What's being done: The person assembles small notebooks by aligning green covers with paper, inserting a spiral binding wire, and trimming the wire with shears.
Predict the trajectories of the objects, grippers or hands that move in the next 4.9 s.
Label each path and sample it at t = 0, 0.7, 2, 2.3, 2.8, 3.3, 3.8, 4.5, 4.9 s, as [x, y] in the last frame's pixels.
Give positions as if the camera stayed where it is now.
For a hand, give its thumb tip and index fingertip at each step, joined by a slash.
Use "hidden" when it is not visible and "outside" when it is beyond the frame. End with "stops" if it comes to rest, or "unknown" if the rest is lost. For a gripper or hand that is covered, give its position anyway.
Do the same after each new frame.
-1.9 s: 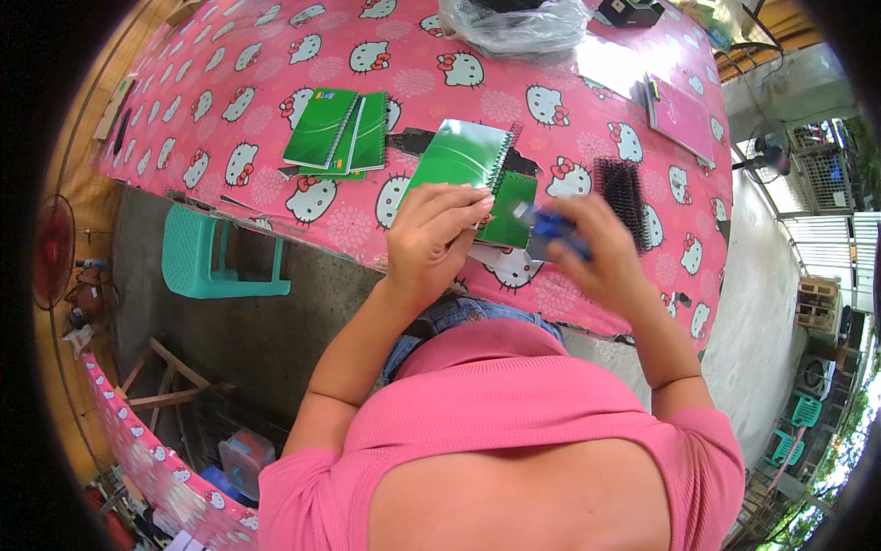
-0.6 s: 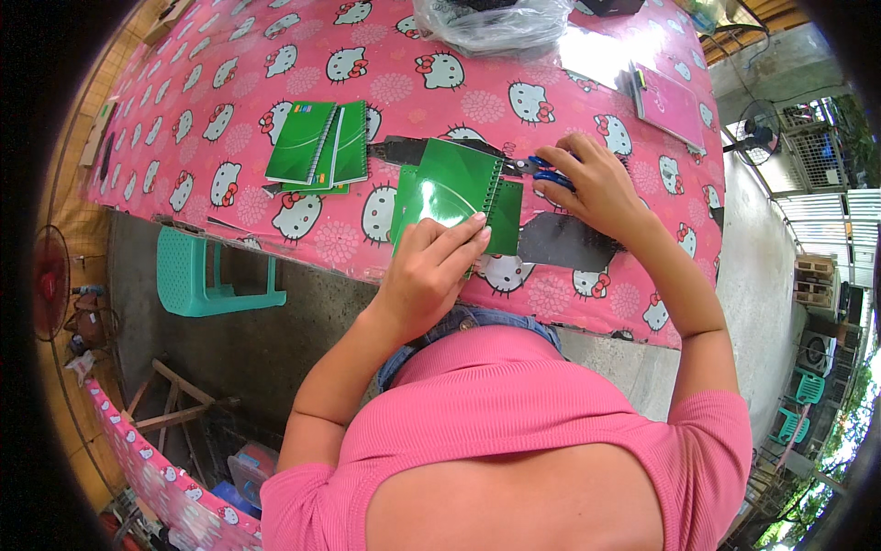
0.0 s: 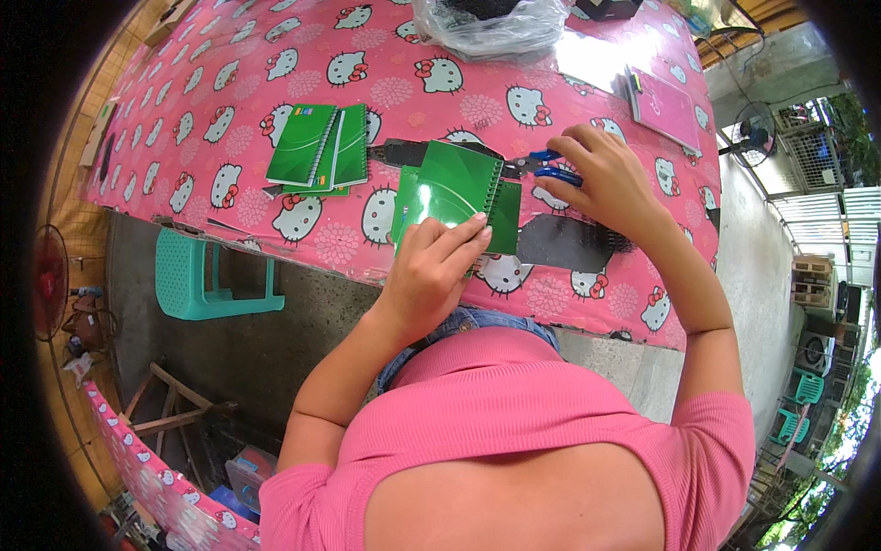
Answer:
blue-handled wire cutters: [542, 167] [494, 164] [524, 162] stops
green notebook: [454, 190] [291, 156] [322, 146] stops
green notebook: [504, 219] [504, 219] [478, 204] [479, 202] [477, 204] [477, 205] [481, 204] [476, 204] [467, 207]
black spiral binding coil: hidden hidden [604, 191] [579, 200] [571, 197] [537, 197] [524, 200] [499, 193] [477, 186]
left hand: [456, 270]/[487, 233] [260, 169]/[260, 164] [480, 174]/[483, 162] [488, 196]/[487, 181] [507, 202]/[491, 183] [500, 205]/[493, 184] [504, 207]/[497, 183] [492, 202]/[485, 124] [486, 205]/[473, 117]
right hand: [546, 180]/[558, 147] [507, 170]/[506, 143] [607, 190]/[614, 171] [566, 208]/[565, 178] [554, 208]/[557, 183] [526, 202]/[535, 179] [538, 229]/[533, 194] [511, 229]/[521, 196] [493, 226]/[496, 193]

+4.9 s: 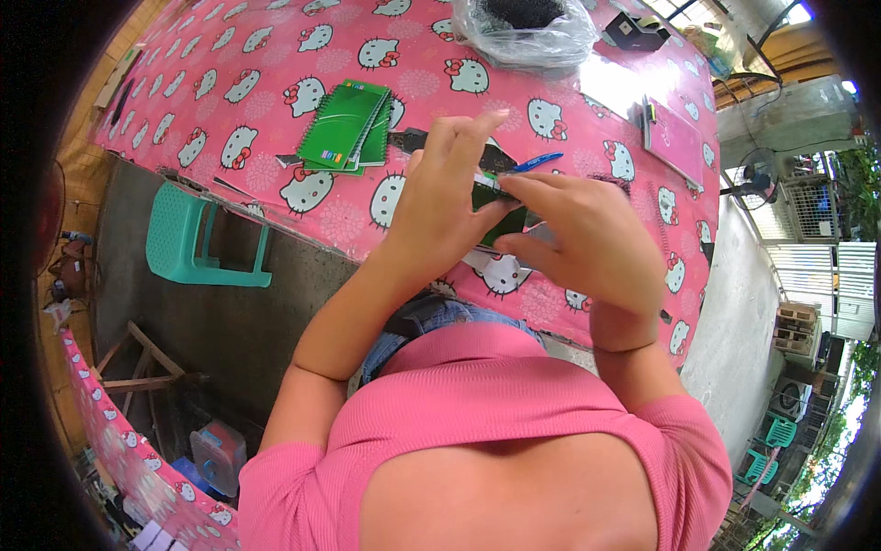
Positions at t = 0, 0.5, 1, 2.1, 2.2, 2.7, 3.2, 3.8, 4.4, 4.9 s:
blue-handled wire cutters: [531, 163] [531, 163] [531, 163] [531, 163] [538, 173] [544, 254] [693, 189] [636, 188] [567, 184] [571, 186]
green notebook: [487, 198] [462, 207] [445, 207] [478, 183] [485, 180] [478, 178] [476, 184] [482, 177] stops
black spiral binding coil: [496, 182] [473, 182] [455, 170] [498, 194] [506, 194] [503, 186] [495, 199] [497, 202] [503, 189] [504, 190]
left hand: [501, 202]/[505, 116] [460, 200]/[444, 144] [441, 185]/[437, 152] [477, 244]/[475, 222] [483, 238]/[476, 215] [474, 230]/[478, 212] [465, 251]/[464, 242] [489, 289]/[498, 210] [508, 260]/[507, 192] [507, 257]/[507, 191]
right hand: [506, 222]/[512, 192] [480, 231]/[480, 181] [468, 216]/[469, 165] [558, 190]/[574, 155] [535, 182]/[544, 152] [519, 269]/[531, 226] [666, 201]/[684, 189] [612, 200]/[634, 184] [542, 205]/[550, 171] [555, 203]/[572, 176]

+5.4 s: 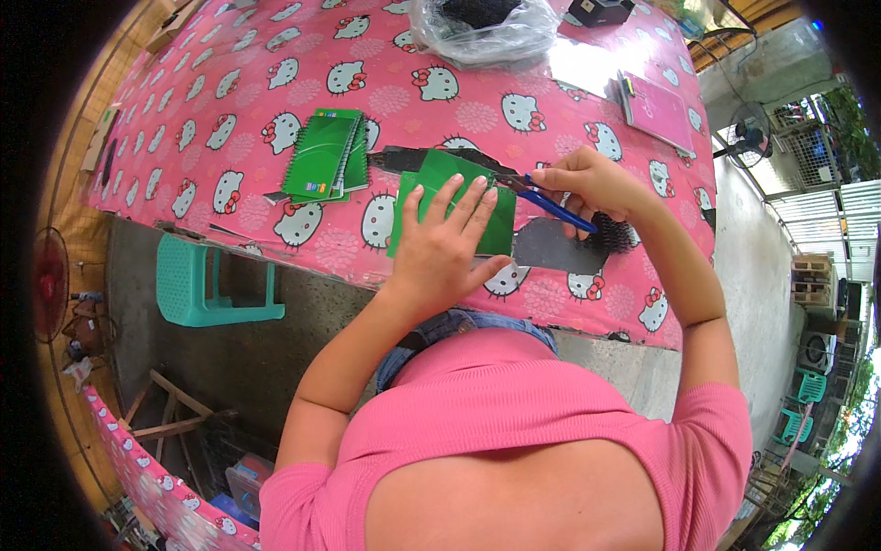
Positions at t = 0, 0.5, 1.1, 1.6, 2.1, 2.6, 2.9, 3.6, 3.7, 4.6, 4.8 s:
blue-handled wire cutters: [540, 196] [510, 130] [527, 132] stops
green notebook: [449, 189] [424, 198] [328, 155] [324, 144] stops
green notebook: [497, 225] [497, 225] [497, 225] [477, 214] [528, 208] [523, 213] [528, 212] [516, 219] [516, 219] [520, 221] [518, 226]
black spiral binding coil: [486, 194] [449, 211] hidden hidden hidden hidden hidden hidden hidden hidden hidden
black spiral binding coil: hidden hidden hidden [580, 182] [559, 211] [558, 203] [556, 201] [535, 206] [529, 206] [514, 197] [505, 193]
left hand: [499, 259]/[487, 194] [398, 240]/[404, 201] [358, 121]/[353, 94] [482, 196]/[483, 180] [485, 208]/[491, 189] [490, 209]/[489, 184] [497, 211]/[492, 190] [495, 215]/[484, 196] [495, 216]/[484, 196] [495, 207]/[494, 147] [497, 203]/[492, 136]
right hand: [535, 193]/[549, 203] [503, 145]/[509, 114] outside [569, 179]/[573, 178] [546, 218]/[542, 191] [544, 204]/[545, 186] [538, 206]/[539, 187] [516, 206]/[524, 187] [514, 208]/[522, 193] [518, 224]/[516, 193] [508, 221]/[506, 185]

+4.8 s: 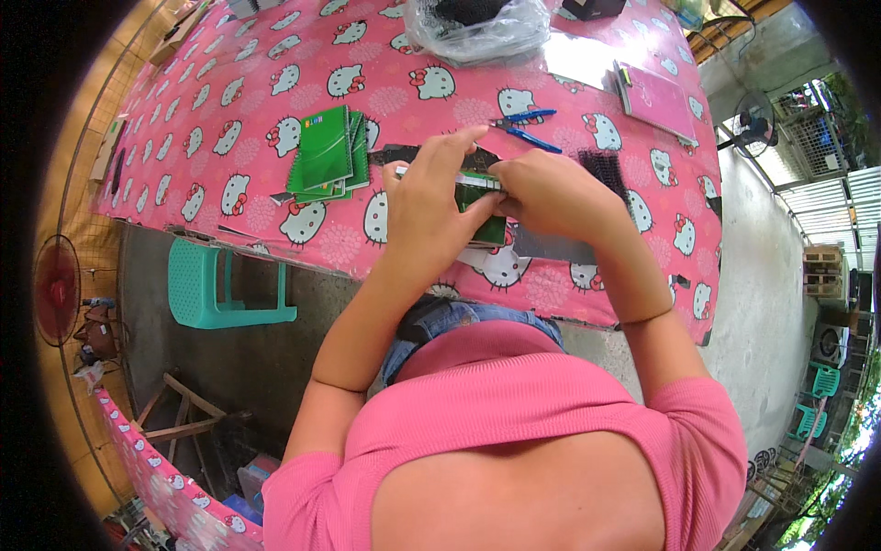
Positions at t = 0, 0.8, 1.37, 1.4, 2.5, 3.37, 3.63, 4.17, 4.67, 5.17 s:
blue-handled wire cutters: [522, 128] [522, 128] [522, 128] [522, 128] [522, 219] [537, 162] [527, 165] [526, 164] [530, 170] [536, 165]
green notebook: [469, 196] [454, 208] [445, 207] [443, 206] [440, 179] [443, 191] stops
black spiral binding coil: [493, 183] [464, 175] [439, 174] [435, 172] [472, 179] [480, 193] stops
left hand: [486, 194]/[474, 128] [440, 190]/[431, 157] [424, 186]/[416, 156] [423, 190]/[414, 158] [458, 224]/[453, 208] [467, 259]/[473, 232] [466, 262]/[472, 235] unknown
right hand: [497, 210]/[494, 175] [473, 214]/[472, 171] [452, 214]/[459, 172] [451, 215]/[459, 170] [516, 228]/[517, 189] [535, 178]/[538, 151] [527, 180]/[527, 151] [528, 177]/[529, 147] [526, 185]/[542, 164] [528, 174]/[545, 161]

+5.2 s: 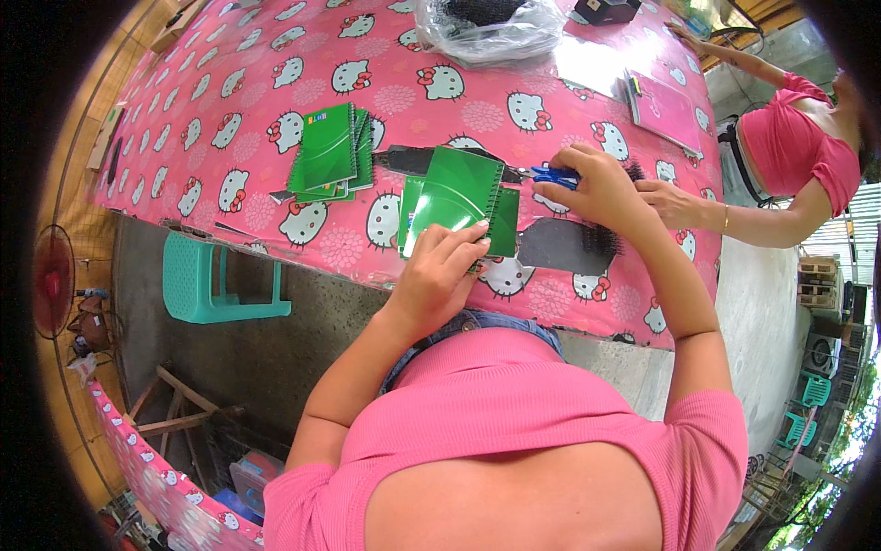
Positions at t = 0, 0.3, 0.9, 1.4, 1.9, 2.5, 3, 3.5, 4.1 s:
blue-handled wire cutters: [549, 175] [558, 171] [529, 134] stops
green notebook: [456, 197] [449, 193] [333, 143] [322, 151] stops
green notebook: [502, 225] [502, 225] [502, 225] [462, 216] [473, 213] [471, 218] [465, 216] [465, 216] [476, 225]
black spiral binding coil: hidden hidden hidden hidden [591, 197] [598, 202] [553, 209] [546, 208] [527, 206]
left hand: [473, 270]/[484, 244] [450, 247]/[448, 227] [313, 149]/[300, 148] [463, 187]/[462, 178] [449, 199]/[460, 185] [476, 207]/[466, 190] [479, 209]/[467, 191] [479, 206]/[464, 189] [487, 213]/[470, 192]
right hand: [540, 183]/[557, 170] [543, 175]/[552, 170] [497, 183]/[482, 159] [543, 34]/[555, 11] [595, 180]/[612, 176] [605, 194]/[605, 179] [539, 216]/[537, 195] [530, 210]/[526, 194] [513, 208]/[521, 196]

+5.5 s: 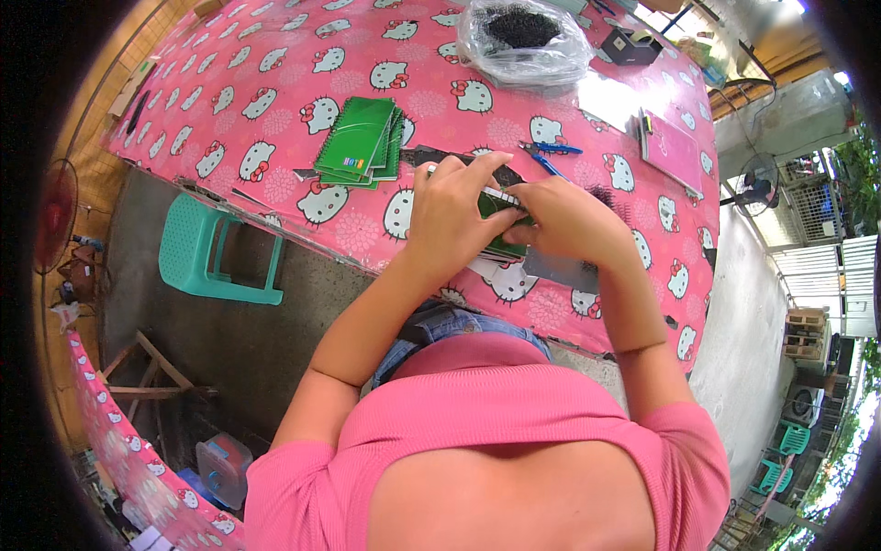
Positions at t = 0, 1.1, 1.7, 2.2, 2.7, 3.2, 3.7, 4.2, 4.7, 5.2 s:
blue-handled wire cutters: [546, 153] [546, 153] [546, 153] [538, 150] [557, 220] [510, 274] [561, 201] [542, 193] [559, 193] [554, 190]
green notebook: [491, 207] [472, 219] [467, 222] [485, 178] [460, 189] [469, 192] stops
black spiral binding coil: [509, 198] [484, 186] [475, 188] [498, 160] [498, 191] [500, 200] stops
left hand: [505, 212]/[504, 159] [459, 196]/[454, 163] [451, 196]/[450, 171] [443, 169]/[438, 159] [481, 241]/[483, 222] [478, 237]/[481, 219] [477, 276]/[516, 223] [466, 266]/[509, 225] stops
right hand: [516, 234]/[515, 204] [484, 222]/[492, 187] [480, 218]/[484, 176] [538, 172]/[551, 140] [553, 224]/[557, 196] [523, 274]/[516, 257] [557, 216]/[564, 188] [543, 206]/[548, 175] [554, 203]/[568, 180] [555, 205]/[568, 180]

